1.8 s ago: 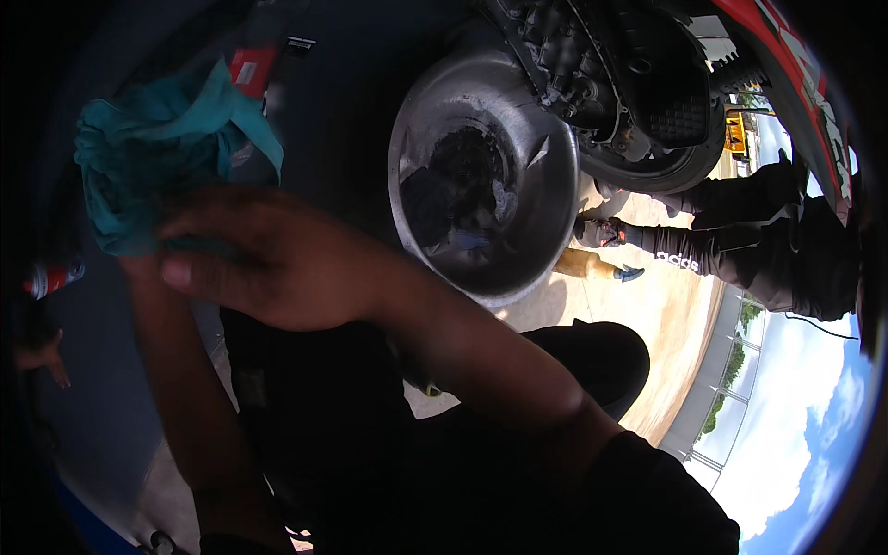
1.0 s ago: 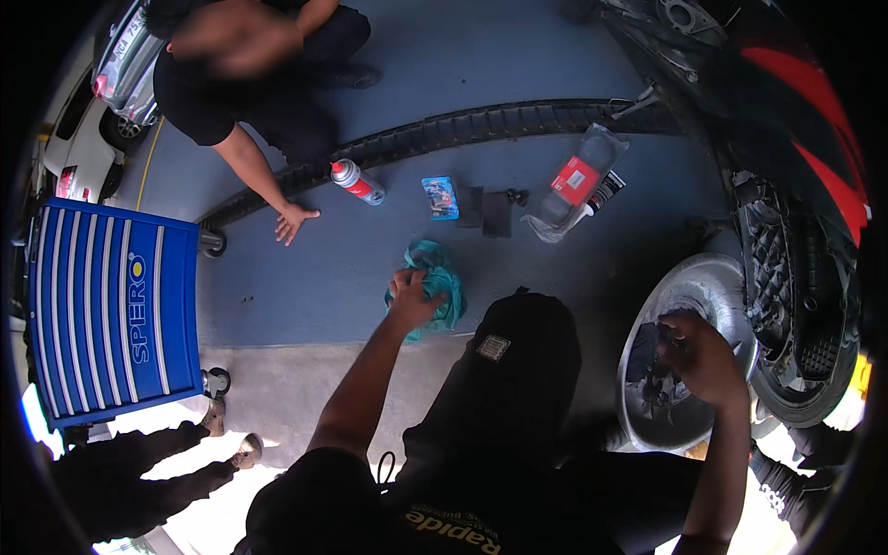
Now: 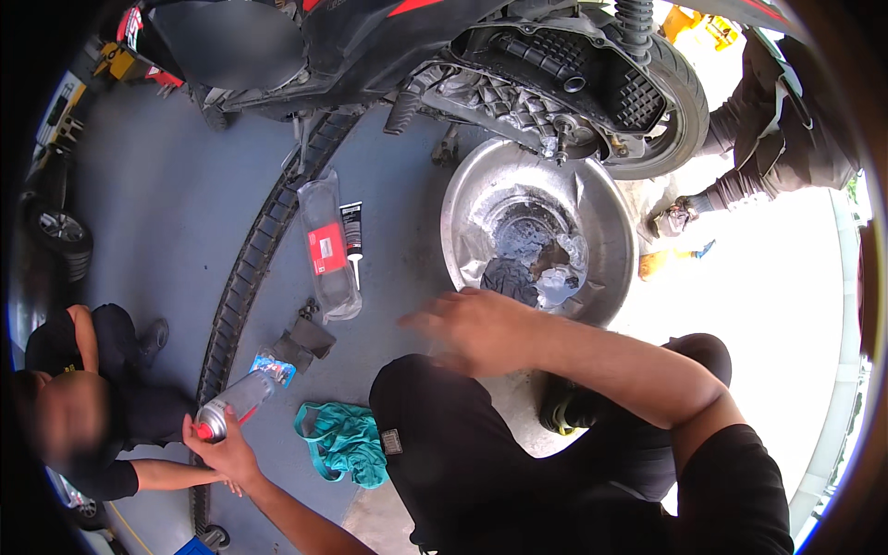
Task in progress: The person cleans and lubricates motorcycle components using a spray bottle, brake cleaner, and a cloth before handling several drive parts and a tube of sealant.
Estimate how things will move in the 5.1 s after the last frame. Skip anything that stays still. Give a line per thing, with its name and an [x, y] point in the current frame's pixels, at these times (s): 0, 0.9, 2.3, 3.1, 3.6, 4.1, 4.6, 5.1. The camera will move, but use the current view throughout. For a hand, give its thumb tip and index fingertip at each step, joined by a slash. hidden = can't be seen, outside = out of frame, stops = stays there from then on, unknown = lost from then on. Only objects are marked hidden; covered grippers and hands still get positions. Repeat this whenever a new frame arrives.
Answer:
Würth spray can with red nozzle: [236, 404] [538, 212] [494, 201] [504, 189] [525, 151] [540, 159] [572, 173] [577, 180]
left hand: [225, 408]/[189, 412] [453, 274]/[441, 276] [443, 274]/[442, 279] [447, 273]/[445, 278] [479, 271]/[457, 273] [479, 281]/[471, 278] [483, 274]/[469, 275] [478, 269]/[458, 270]
right hand: [442, 364]/[408, 319] [531, 183]/[579, 156] [468, 202]/[508, 162] [480, 184]/[521, 150] [503, 160]/[508, 120] [530, 166]/[505, 133] [562, 186]/[543, 151] [567, 195]/[546, 158]

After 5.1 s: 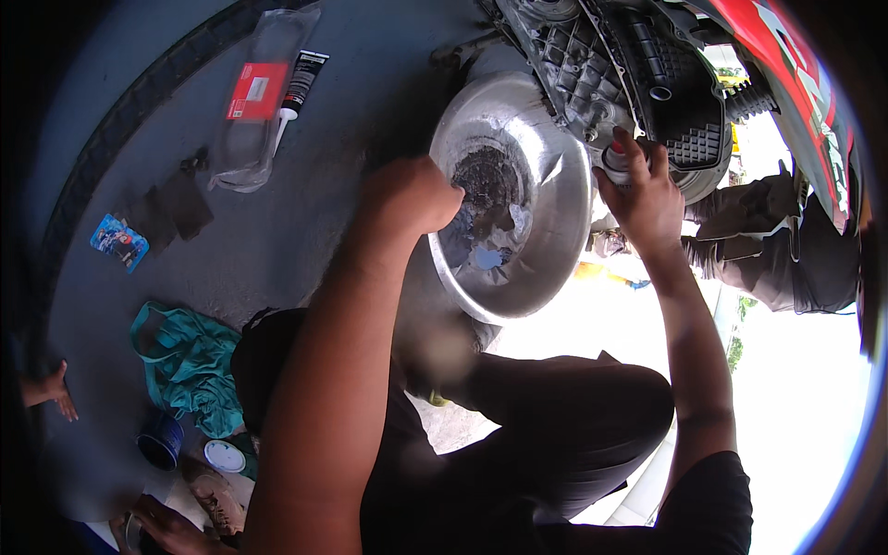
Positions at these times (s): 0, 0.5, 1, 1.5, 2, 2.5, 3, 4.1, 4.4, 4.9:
Würth spray can with red nozzle: [619, 166] [625, 208] [587, 157] [585, 137] [567, 111] [586, 95] [561, 92] [558, 84] [562, 85] [561, 65]
left hand: [460, 194]/[422, 184] [411, 177]/[389, 179] [413, 173]/[405, 175] [410, 173]/[401, 181] [408, 174]/[400, 182] [410, 174]/[403, 183] [410, 173]/[399, 183] [408, 176]/[402, 180] [412, 177]/[405, 180] [405, 173]/[399, 177]
right hand: [601, 173]/[615, 129] [593, 205]/[645, 179] [560, 149]/[604, 119] [557, 131]/[603, 104] [538, 115]/[579, 81] [558, 92]/[607, 65] [537, 98]/[574, 63] [538, 94]/[571, 57] [541, 92]/[575, 58] [542, 79]/[576, 44]

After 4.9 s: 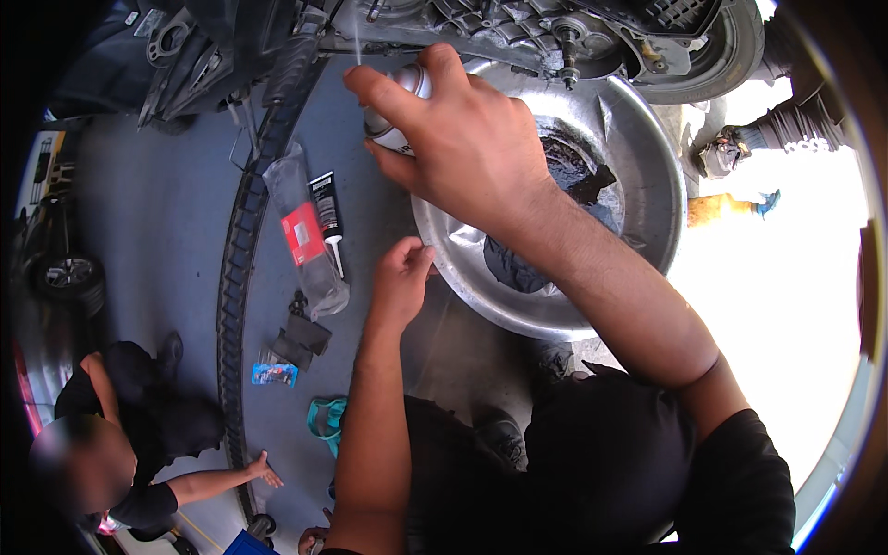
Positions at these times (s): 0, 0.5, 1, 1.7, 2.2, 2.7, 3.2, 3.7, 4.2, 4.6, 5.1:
Würth spray can with red nozzle: [395, 114] [477, 85] [492, 111] [572, 153] [605, 143] [578, 173] [590, 151] [621, 143] [638, 141] [644, 143] [609, 151]
left hand: [437, 246]/[439, 248] [402, 238]/[402, 223] [437, 246]/[433, 237] [442, 169]/[423, 148] [439, 157]/[427, 145] [442, 153]/[431, 142] [439, 153]/[432, 141] [440, 153]/[435, 142] [439, 154]/[434, 142] [438, 155]/[432, 143] [437, 161]/[431, 148]
right hand: [404, 139]/[372, 86] [369, 111]/[321, 75] [490, 151]/[459, 77] [562, 180]/[546, 101] [587, 157]/[576, 77] [566, 190]/[538, 118] [573, 167]/[548, 97] [599, 157]/[591, 85] [618, 151]/[620, 88] [620, 154]/[627, 90] [587, 167]/[587, 105]

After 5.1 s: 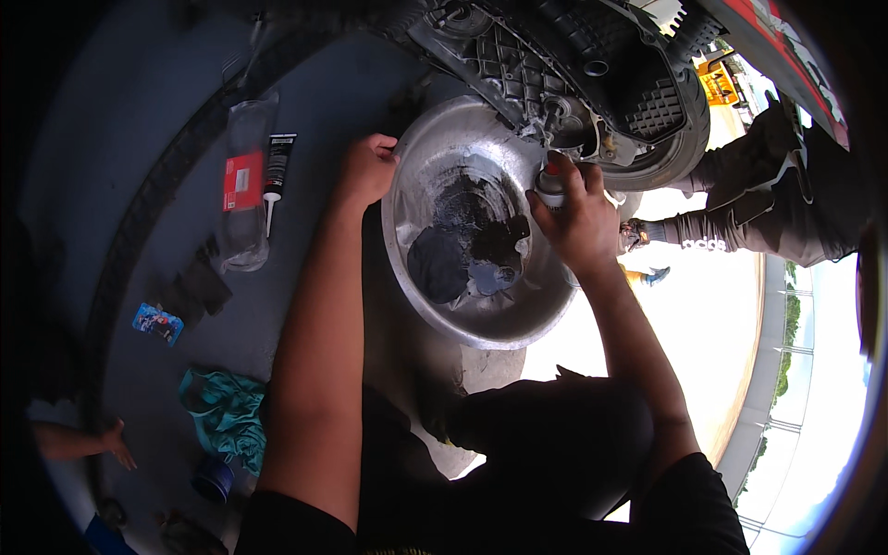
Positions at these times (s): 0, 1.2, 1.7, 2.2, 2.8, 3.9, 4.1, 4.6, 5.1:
Würth spray can with red nozzle: [554, 189] [546, 216] [551, 169] [564, 166] [558, 155] [496, 105] [476, 88] [524, 109] [571, 153]
left hand: [395, 157]/[393, 144] [393, 189]/[384, 169] [380, 177]/[373, 166] [383, 177]/[376, 167] [391, 176]/[378, 171] [384, 194]/[374, 188] [367, 203]/[357, 198] [359, 204]/[352, 197] [374, 189]/[370, 185]
right hand: [532, 196]/[552, 153] [543, 160]/[564, 126] [540, 172]/[562, 134] [541, 162]/[568, 123] [528, 164]/[550, 117] [476, 120]/[484, 70] [453, 108]/[463, 56] [502, 124]/[517, 75] [550, 165]/[567, 118]

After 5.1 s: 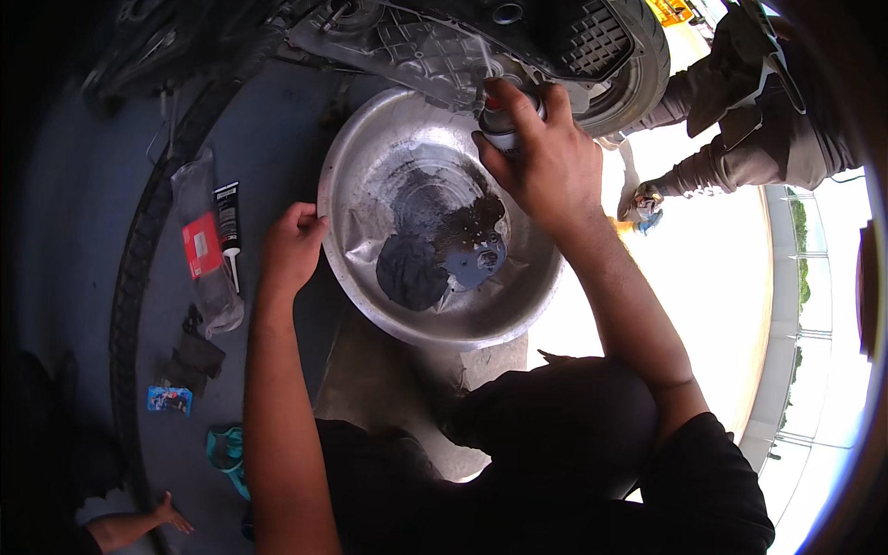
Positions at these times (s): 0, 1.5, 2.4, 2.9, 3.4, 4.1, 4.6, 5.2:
Würth spray can with red nozzle: [505, 122] [411, 143] [392, 120] [368, 134] [442, 149] [343, 126] [331, 114] [336, 116]
right hand: [486, 142]/[487, 84] [403, 168]/[389, 115] [387, 147]/[378, 92] [363, 164]/[350, 109] [433, 180]/[428, 127] [348, 155]/[325, 100] [330, 144]/[305, 84] [331, 146]/[311, 84]

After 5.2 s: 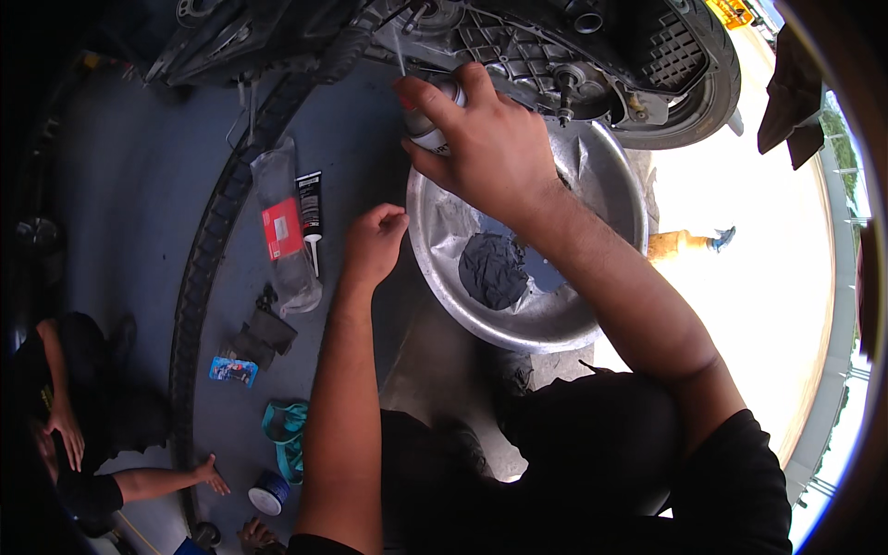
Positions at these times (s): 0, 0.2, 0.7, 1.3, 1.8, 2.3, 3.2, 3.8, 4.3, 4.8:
Würth spray can with red nozzle: [429, 119] [430, 134] [423, 128] [450, 128] [460, 135] [460, 130] [511, 158] [511, 158] [579, 174] [625, 178]
right hand: [424, 147]/[404, 87] [425, 162]/[403, 105] [421, 158]/[399, 101] [444, 159]/[426, 100] [452, 161]/[436, 109] [448, 156]/[436, 97] [503, 184]/[494, 133] [504, 183]/[501, 132] [565, 186]/[573, 141] [602, 186]/[622, 140]

